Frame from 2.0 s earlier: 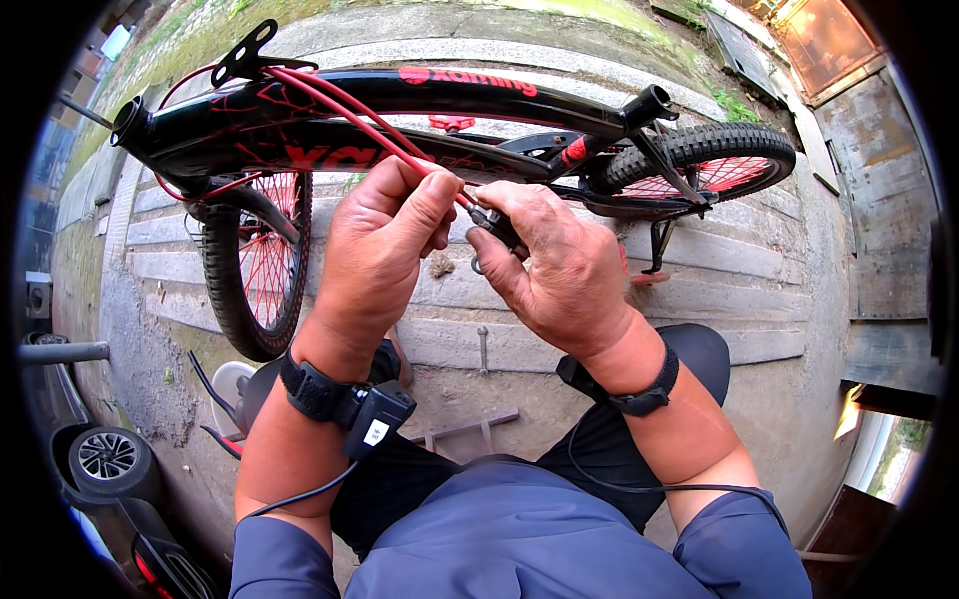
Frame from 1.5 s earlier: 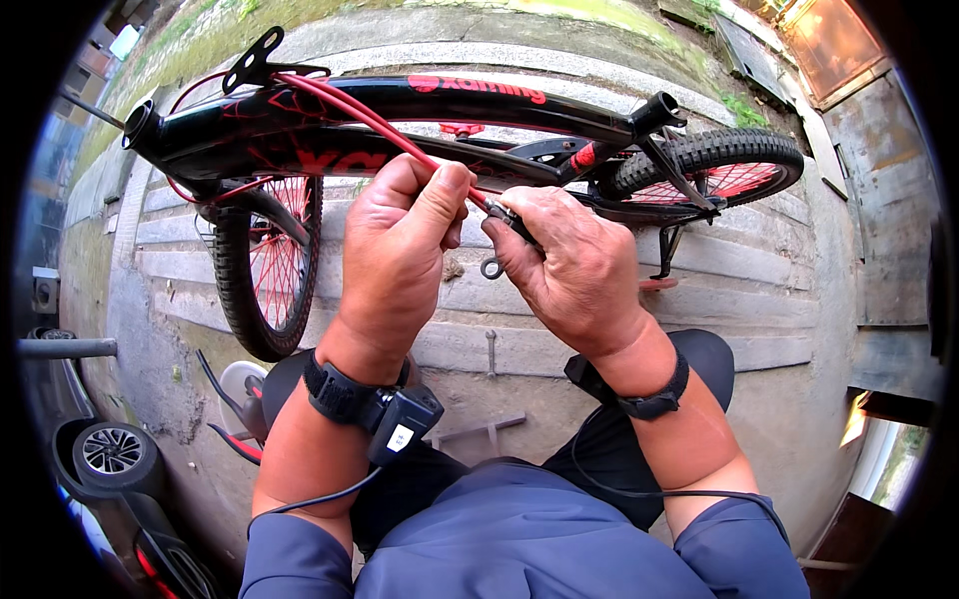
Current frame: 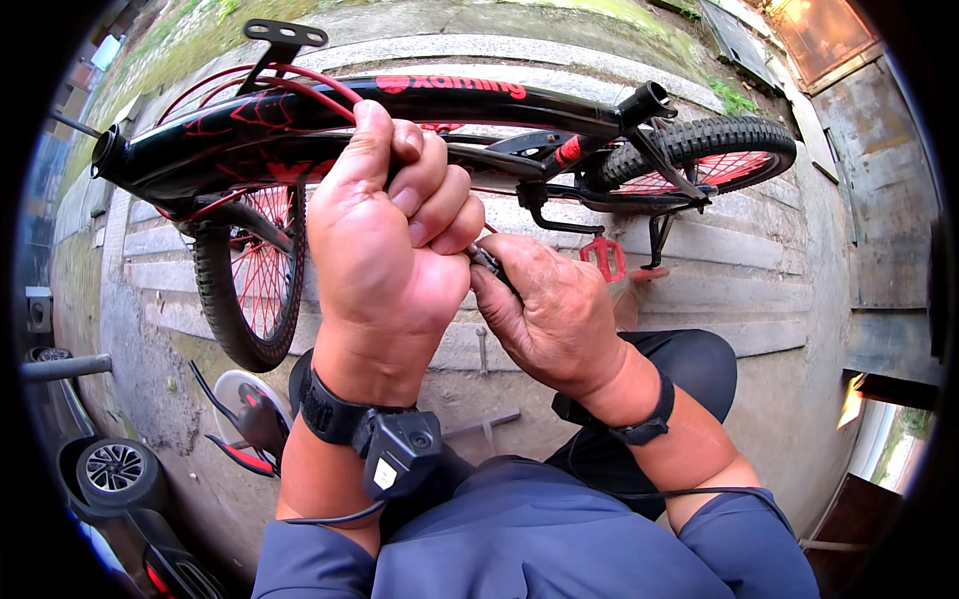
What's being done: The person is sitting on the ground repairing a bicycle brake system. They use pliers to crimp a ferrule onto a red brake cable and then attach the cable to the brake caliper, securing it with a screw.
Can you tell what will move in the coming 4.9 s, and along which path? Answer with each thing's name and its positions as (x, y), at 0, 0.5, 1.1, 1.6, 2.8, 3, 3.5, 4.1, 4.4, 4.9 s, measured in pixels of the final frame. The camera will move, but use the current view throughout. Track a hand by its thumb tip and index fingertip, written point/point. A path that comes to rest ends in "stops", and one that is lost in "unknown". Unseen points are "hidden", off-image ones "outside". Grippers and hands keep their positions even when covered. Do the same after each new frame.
black and silver brake lever: (491, 265) (494, 268) (496, 273) (490, 300) (485, 303) (472, 309) (467, 304) (478, 310) (481, 313) (443, 306)
red brake cable: (330, 102) (339, 99) (346, 102) (356, 105) (359, 109) (346, 103) (341, 103) (346, 107) (345, 109) (318, 107)
left hand: (364, 100)/(403, 144) (369, 104)/(406, 144) (376, 114)/(405, 152) (385, 117)/(416, 164) (383, 111)/(413, 164) (359, 112)/(393, 158) (357, 116)/(389, 159) (365, 119)/(400, 159) (365, 120)/(399, 159) (328, 115)/(360, 155)
right hand: (474, 277)/(489, 255) (475, 279)/(488, 255) (479, 285)/(496, 255) (481, 304)/(486, 291) (485, 334)/(474, 278) (490, 356)/(466, 262) (472, 366)/(467, 261) (481, 347)/(473, 290) (475, 360)/(477, 314) (442, 432)/(437, 264)

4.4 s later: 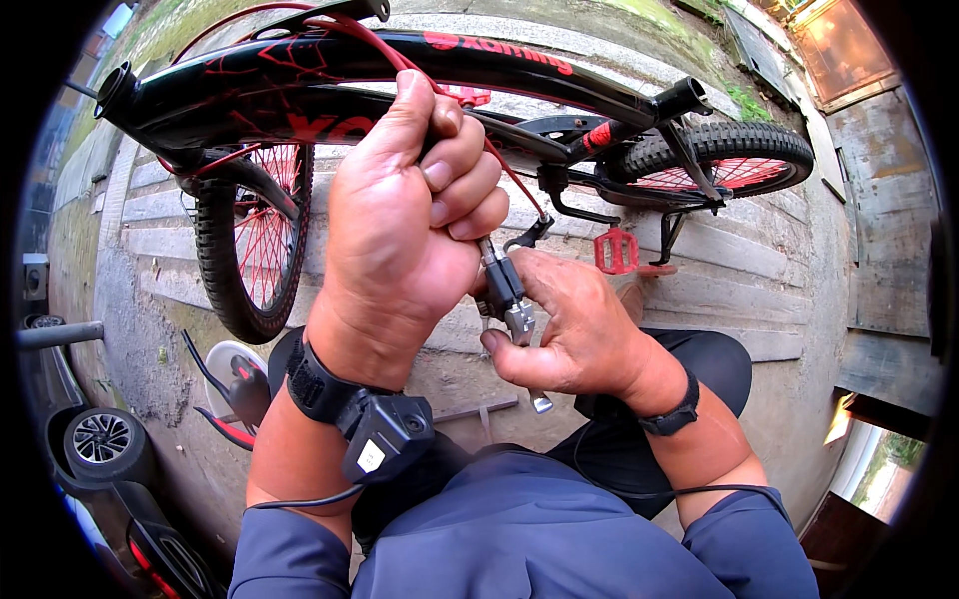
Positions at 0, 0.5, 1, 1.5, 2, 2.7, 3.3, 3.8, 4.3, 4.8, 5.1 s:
black and silver brake lever: (506, 292) (469, 281) (445, 280) (446, 275) (441, 265) (449, 253) (486, 244) (521, 228) (529, 205) (547, 192) (551, 190)
red brake cable: (393, 57) (363, 50) (356, 47) (350, 44) (341, 39) (344, 31) (391, 94) (404, 88) (400, 89) (410, 92) (411, 91)
left hand: (410, 73)/(448, 115) (371, 62)/(404, 107) (363, 65)/(390, 104) (356, 62)/(379, 104) (351, 50)/(361, 92) (357, 47)/(368, 88) (363, 59)/(418, 81) (463, 112)/(487, 148) (467, 118)/(482, 152) (502, 149)/(506, 167) (510, 161)/(503, 177)
right hand: (496, 341)/(501, 293) (457, 416)/(464, 236) (466, 371)/(458, 256) (466, 312)/(461, 246) (461, 308)/(460, 245) (464, 303)/(468, 223) (485, 291)/(491, 210) (515, 281)/(522, 196) (530, 246)/(554, 148) (560, 209)/(571, 131) (557, 212)/(581, 123)

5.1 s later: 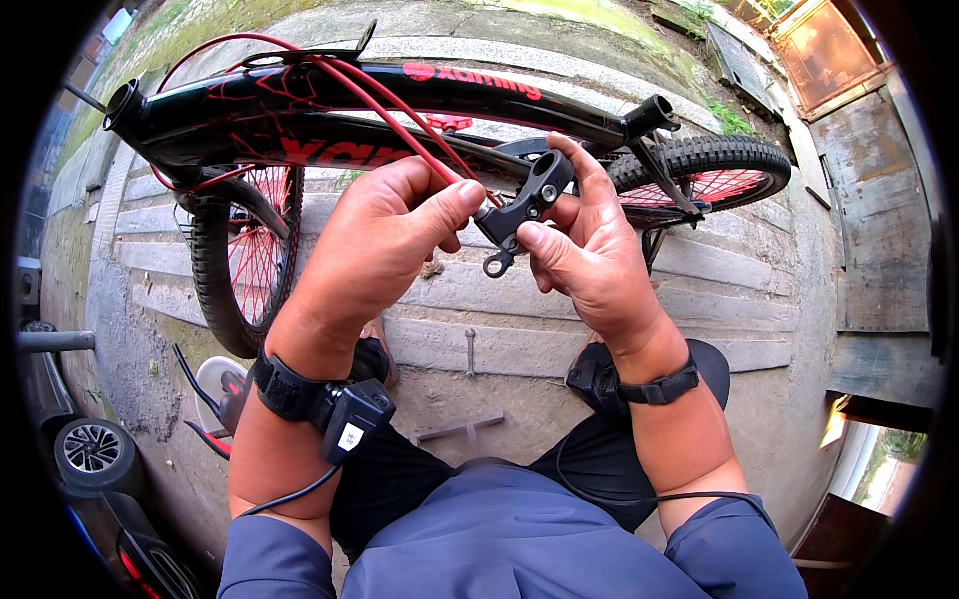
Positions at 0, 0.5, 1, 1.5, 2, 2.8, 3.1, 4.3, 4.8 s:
black and silver brake lever: (521, 210) (521, 210) (515, 213) (514, 219) (511, 222) (503, 234) (519, 233) stops
red brake cable: (390, 120) (387, 119) (387, 116) (386, 116) (390, 113) (391, 108) (393, 95) (367, 99) (365, 104)
left hand: (480, 184)/(475, 198) (480, 192)/(476, 198) (476, 191)/(486, 191) (479, 183)/(489, 189) (484, 178)/(489, 185) (450, 165)/(438, 151) (472, 194)/(488, 160) (474, 205)/(498, 181) (478, 208)/(494, 190)
right hand: (525, 230)/(550, 145) (524, 229)/(549, 148) (533, 225)/(539, 162) (545, 216)/(537, 169) (494, 269)/(515, 180) (510, 255)/(489, 237) (534, 247)/(502, 230) (523, 255)/(509, 218) (529, 253)/(514, 209)

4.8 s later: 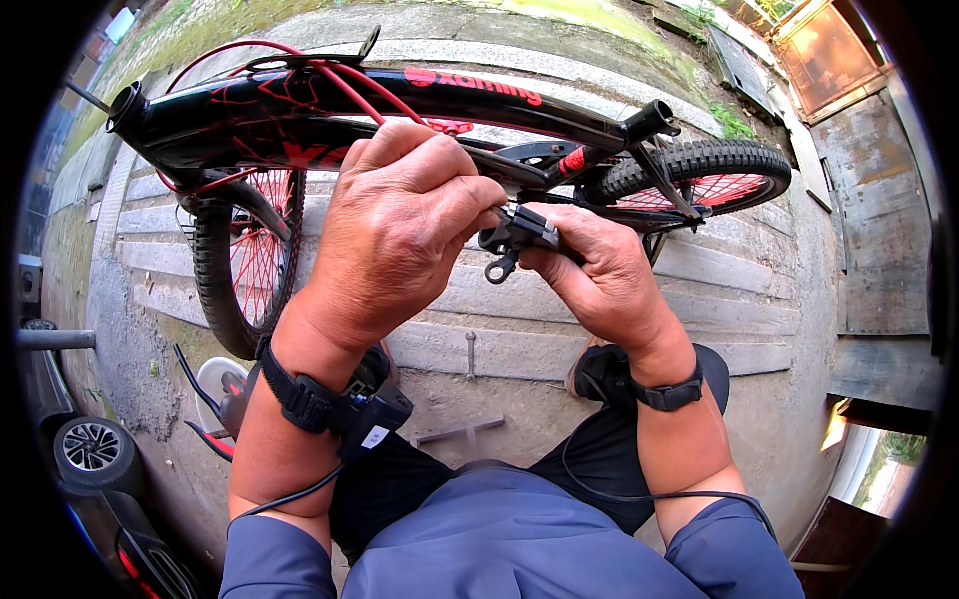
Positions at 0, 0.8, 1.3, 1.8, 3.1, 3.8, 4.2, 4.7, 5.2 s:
black and silver brake lever: (521, 231) (534, 220) (537, 219) (537, 222) (552, 221) (527, 220) (527, 234) (537, 259) (536, 277)
red brake cable: (367, 108) (364, 108) (365, 101) (363, 105) (404, 127) (352, 77) (352, 58) (373, 62) (390, 73)
left hand: (479, 212)/(494, 194) (492, 218)/(497, 196) (495, 210)/(499, 191) (487, 216)/(498, 194) (389, 138)/(403, 136) (367, 81)/(423, 129) (385, 64)/(418, 128) (410, 67)/(437, 141) (408, 83)/(438, 164)
right hand: (530, 257)/(515, 213) (515, 237)/(522, 187) (519, 230)/(529, 192) (515, 232)/(527, 200) (528, 224)/(537, 204) (504, 225)/(518, 200) (502, 241)/(521, 211) (511, 262)/(532, 238) (512, 280)/(532, 262)

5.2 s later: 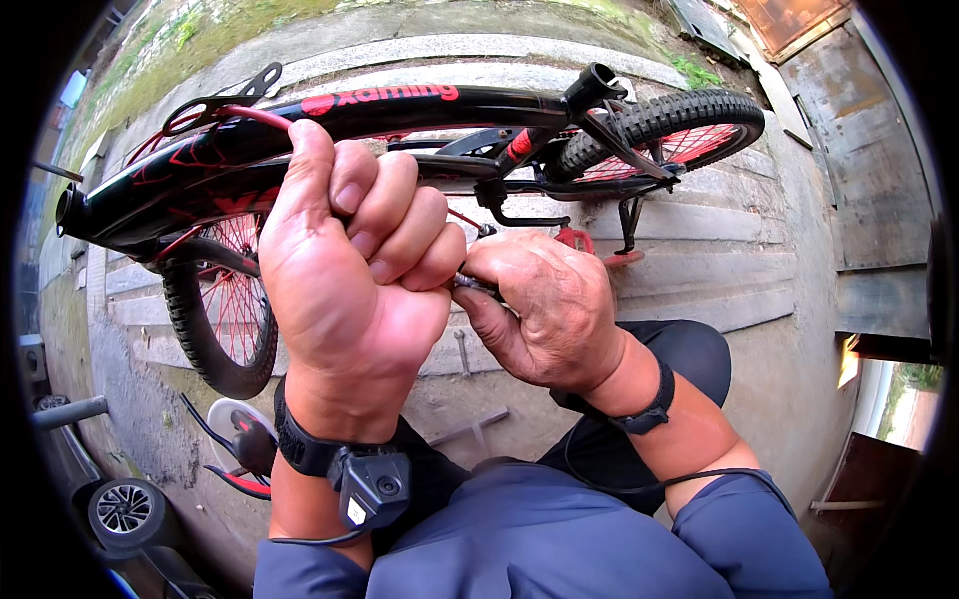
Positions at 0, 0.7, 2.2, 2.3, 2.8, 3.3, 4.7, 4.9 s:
black and silver brake lever: (482, 286) (503, 302) (499, 249) (502, 251) (525, 275) (511, 292) (504, 268) (505, 267)
red brake cable: (273, 120) (299, 198) (258, 121) (255, 122) (241, 144) (225, 165) (216, 187) (219, 189)
left hand: (300, 120)/(338, 201) (329, 205)/(347, 238) (415, 282)/(422, 238) (414, 282)/(420, 243) (434, 299)/(428, 258) (428, 294)/(424, 259) (416, 282)/(411, 260) (419, 275)/(411, 257)
right hand: (458, 293)/(475, 271) (483, 288)/(497, 276) (506, 263)/(529, 230) (505, 275)/(519, 229) (500, 312)/(501, 265) (498, 293)/(475, 298) (464, 298)/(477, 257) (462, 298)/(475, 252)

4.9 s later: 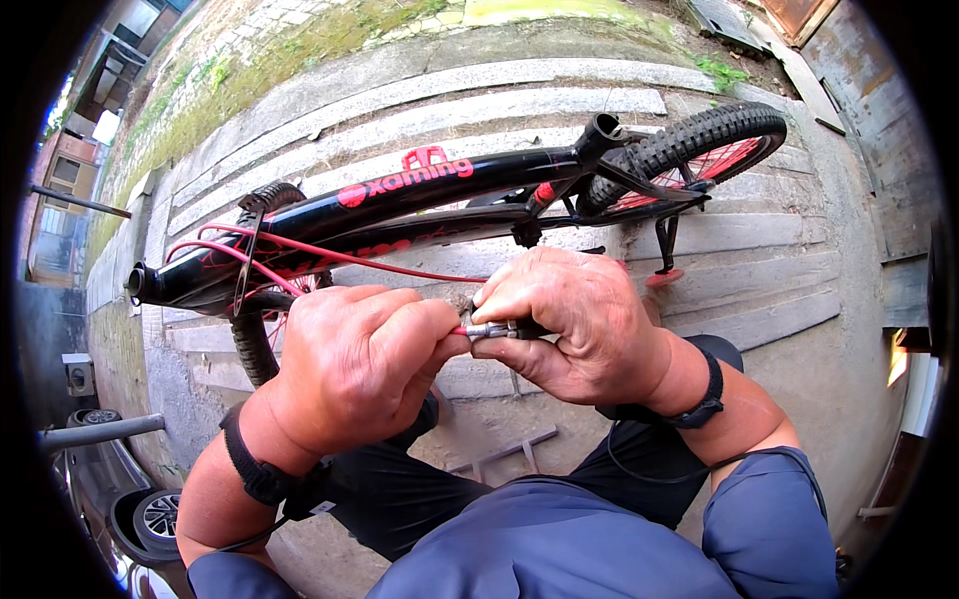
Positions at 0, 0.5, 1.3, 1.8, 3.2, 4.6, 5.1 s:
black and silver brake lever: (514, 329) (511, 319) (532, 303) (536, 319) (530, 323) (526, 317) (521, 315)
red brake cable: (285, 283) (287, 282) (372, 261) stops
left hand: (448, 337)/(439, 327) (451, 331)/(440, 330) (445, 314)/(430, 305) (490, 319)/(486, 306) (486, 316)/(485, 297) stops
right hand: (481, 355)/(489, 319) (491, 333)/(497, 305) (513, 320)/(507, 283) (529, 339)/(517, 297) (525, 345)/(511, 299) (519, 335)/(516, 306) (522, 338)/(508, 295)

